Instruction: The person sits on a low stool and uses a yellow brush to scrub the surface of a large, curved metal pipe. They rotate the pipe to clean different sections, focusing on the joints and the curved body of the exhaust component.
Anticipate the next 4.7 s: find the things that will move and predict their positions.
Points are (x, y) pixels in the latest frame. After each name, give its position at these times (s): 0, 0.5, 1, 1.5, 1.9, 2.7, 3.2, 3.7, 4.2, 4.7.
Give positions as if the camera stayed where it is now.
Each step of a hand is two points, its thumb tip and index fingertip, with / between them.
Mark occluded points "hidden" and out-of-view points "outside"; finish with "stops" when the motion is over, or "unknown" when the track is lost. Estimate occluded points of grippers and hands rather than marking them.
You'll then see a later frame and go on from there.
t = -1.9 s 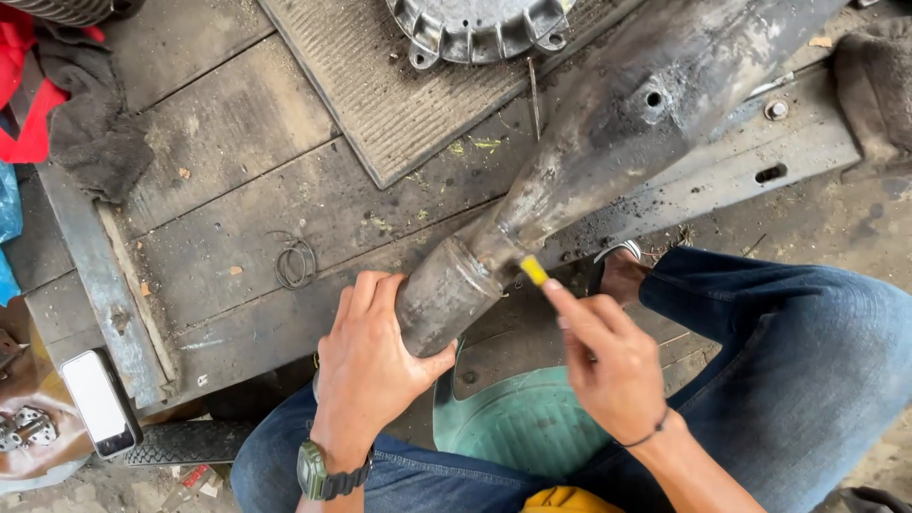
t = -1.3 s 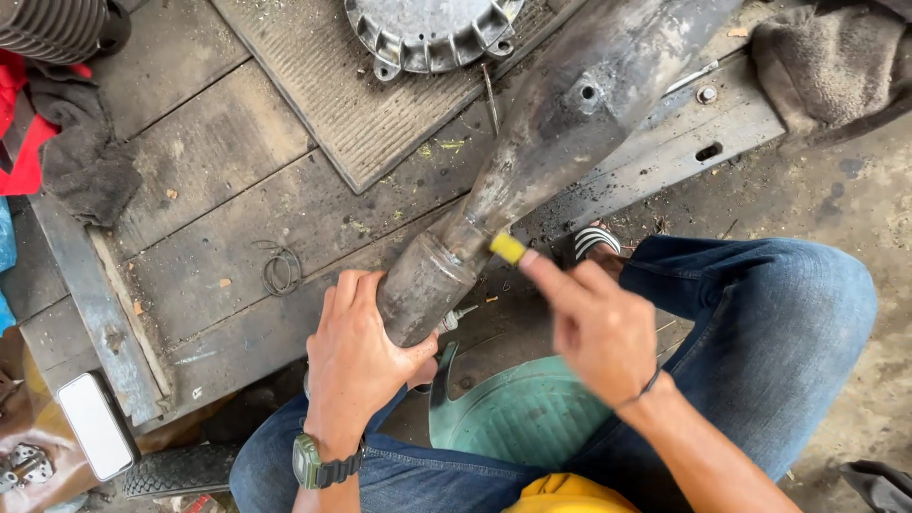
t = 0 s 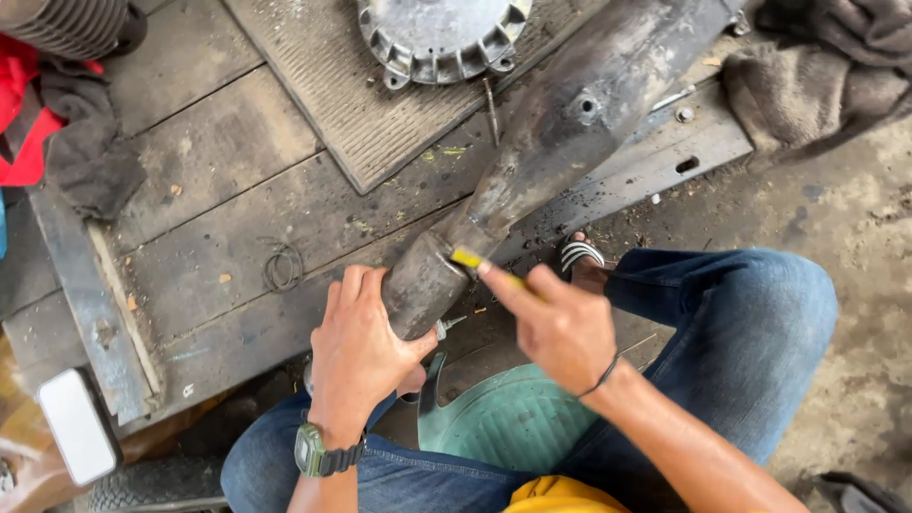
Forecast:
yellow brush: (476, 264) (497, 245) (507, 228) (501, 213) (454, 241) (488, 267) (455, 238) (463, 253) (457, 251) (450, 243)
curved metal exhaust pipe: (573, 117) (577, 116) (578, 119) (584, 122) (584, 126) (564, 141) (558, 161) (580, 133) (582, 136) (588, 137)
right hand: (527, 299)/(484, 276) (552, 274)/(509, 249) (559, 272)/(512, 238) (551, 268)/(510, 226) (498, 283)/(466, 248) (532, 294)/(498, 270) (508, 277)/(466, 248) (531, 321)/(478, 260) (520, 315)/(466, 254) (502, 297)/(455, 246)

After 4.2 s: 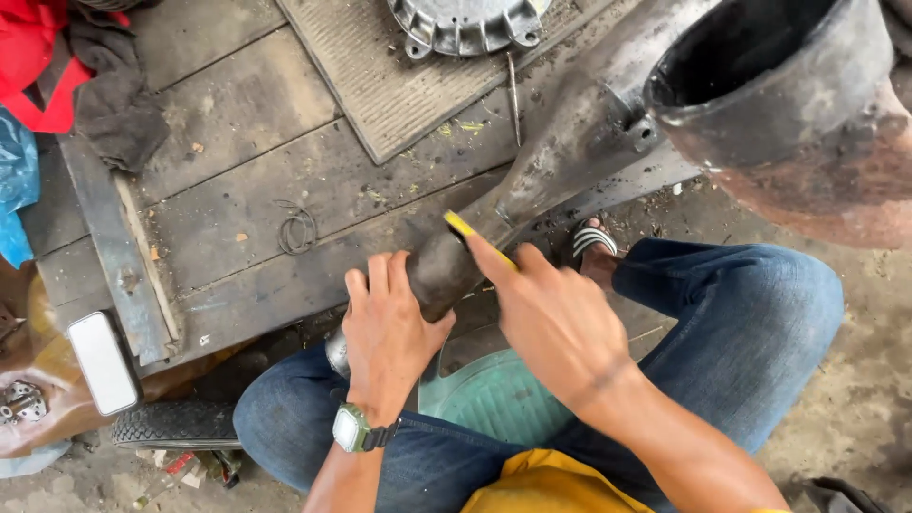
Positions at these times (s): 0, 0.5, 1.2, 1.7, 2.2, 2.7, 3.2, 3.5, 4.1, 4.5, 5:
yellow brush: (465, 229) (458, 221) (459, 218) (486, 230) (476, 239) (479, 244) (494, 246) (525, 227) (499, 241) (525, 220) (522, 237)
curved metal exhaust pipe: (601, 121) (607, 123) (617, 123) (628, 112) (628, 119) stops
right hand: (522, 297)/(474, 233) (506, 278)/(464, 224) (509, 277)/(475, 232) (543, 290)/(499, 249) (528, 304)/(490, 261) (530, 306)/(493, 265) (519, 274)/(504, 246) (539, 247)/(558, 254) (509, 265)/(529, 276) (534, 242)/(552, 250) (535, 260)/(548, 272)

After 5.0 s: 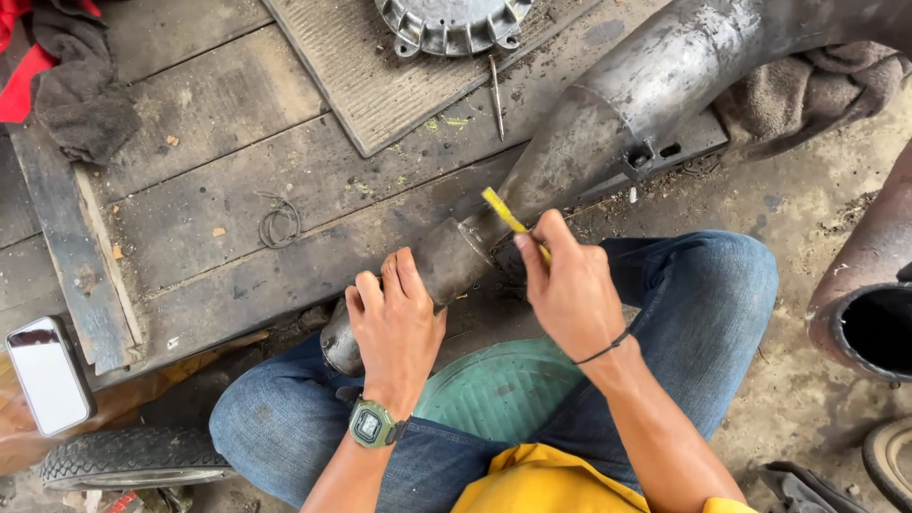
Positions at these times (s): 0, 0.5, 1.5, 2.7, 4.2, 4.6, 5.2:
yellow brush: (510, 219) (504, 223) (486, 248) (513, 238) (484, 244) (518, 229) (526, 255)
left hand: (434, 291)/(402, 254) (438, 295)/(404, 255) (440, 302)/(406, 254) (439, 303)/(409, 255) stops
right hand: (523, 241)/(536, 252) (514, 249)/(530, 259) (502, 271)/(499, 269) (531, 256)/(519, 255) (505, 260)/(493, 263) (533, 253)/(527, 252) (538, 273)/(529, 268)

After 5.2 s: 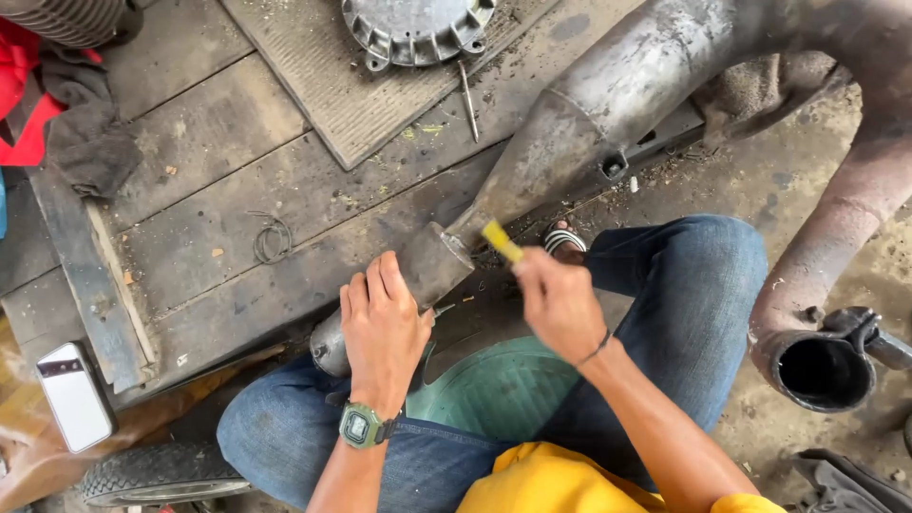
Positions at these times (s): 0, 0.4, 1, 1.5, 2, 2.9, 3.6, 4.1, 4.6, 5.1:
yellow brush: (507, 248) (514, 232) (476, 252) (487, 245) (498, 250) (481, 254) (492, 244) (471, 255) (484, 239) (501, 230)
right hand: (520, 265)/(512, 261) (523, 250)/(519, 253) (492, 278)/(504, 286) (505, 270)/(501, 269) (502, 266)/(482, 288) (483, 272)/(473, 318) (501, 263)/(500, 295) (488, 274)/(488, 312) (498, 262)/(494, 288) (514, 252)/(512, 281)

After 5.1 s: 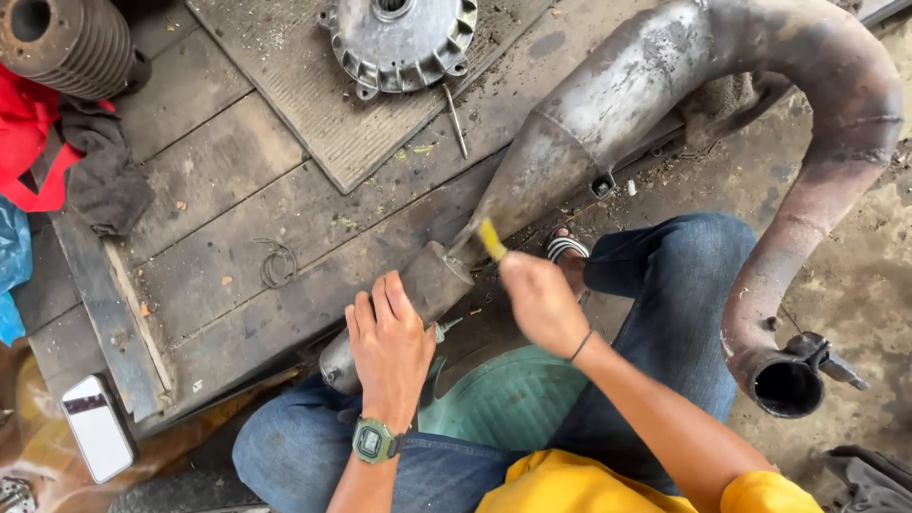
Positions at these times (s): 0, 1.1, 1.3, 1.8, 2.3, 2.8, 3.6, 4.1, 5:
yellow brush: (493, 244) (483, 253) (485, 265) (477, 250) (467, 250) (489, 216) (472, 228) (451, 236) (446, 238)
curved metal exhaust pipe: (570, 137) (568, 133) (563, 134) (553, 121) (516, 116) (519, 109) (516, 100) (503, 86) (504, 82)
left hand: (428, 326)/(391, 274) (427, 333)/(393, 276) (425, 330)/(391, 277) (414, 322)/(384, 264) (418, 319)/(373, 263) (422, 312)/(367, 249) (413, 295)/(361, 240) (410, 288)/(363, 232) (405, 286)/(366, 230)
right hand: (508, 264)/(508, 293) (499, 279)/(496, 296) (500, 284)/(500, 302) (490, 273)/(485, 287) (483, 268)/(483, 290) (505, 239)/(510, 268) (499, 247)/(483, 216) (478, 257)/(467, 251) (465, 259)/(462, 261)

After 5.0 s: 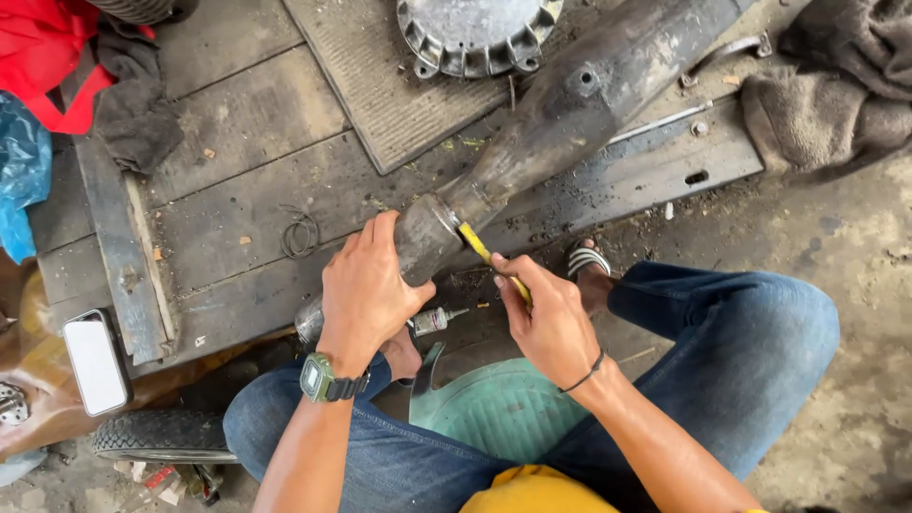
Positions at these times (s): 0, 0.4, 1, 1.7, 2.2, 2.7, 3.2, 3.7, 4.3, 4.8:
yellow brush: (482, 249) (503, 241) (474, 227) (477, 232) (493, 224) (492, 215) (458, 223) (484, 231) (490, 231) (493, 232)
right hand: (498, 276)/(494, 277) (524, 264)/(517, 253) (484, 247)/(479, 243) (496, 254)/(494, 253) (512, 249)/(511, 255) (512, 243)/(513, 267) (489, 260)/(482, 257) (507, 260)/(511, 282) (512, 265)/(518, 285) (523, 270)/(513, 260)

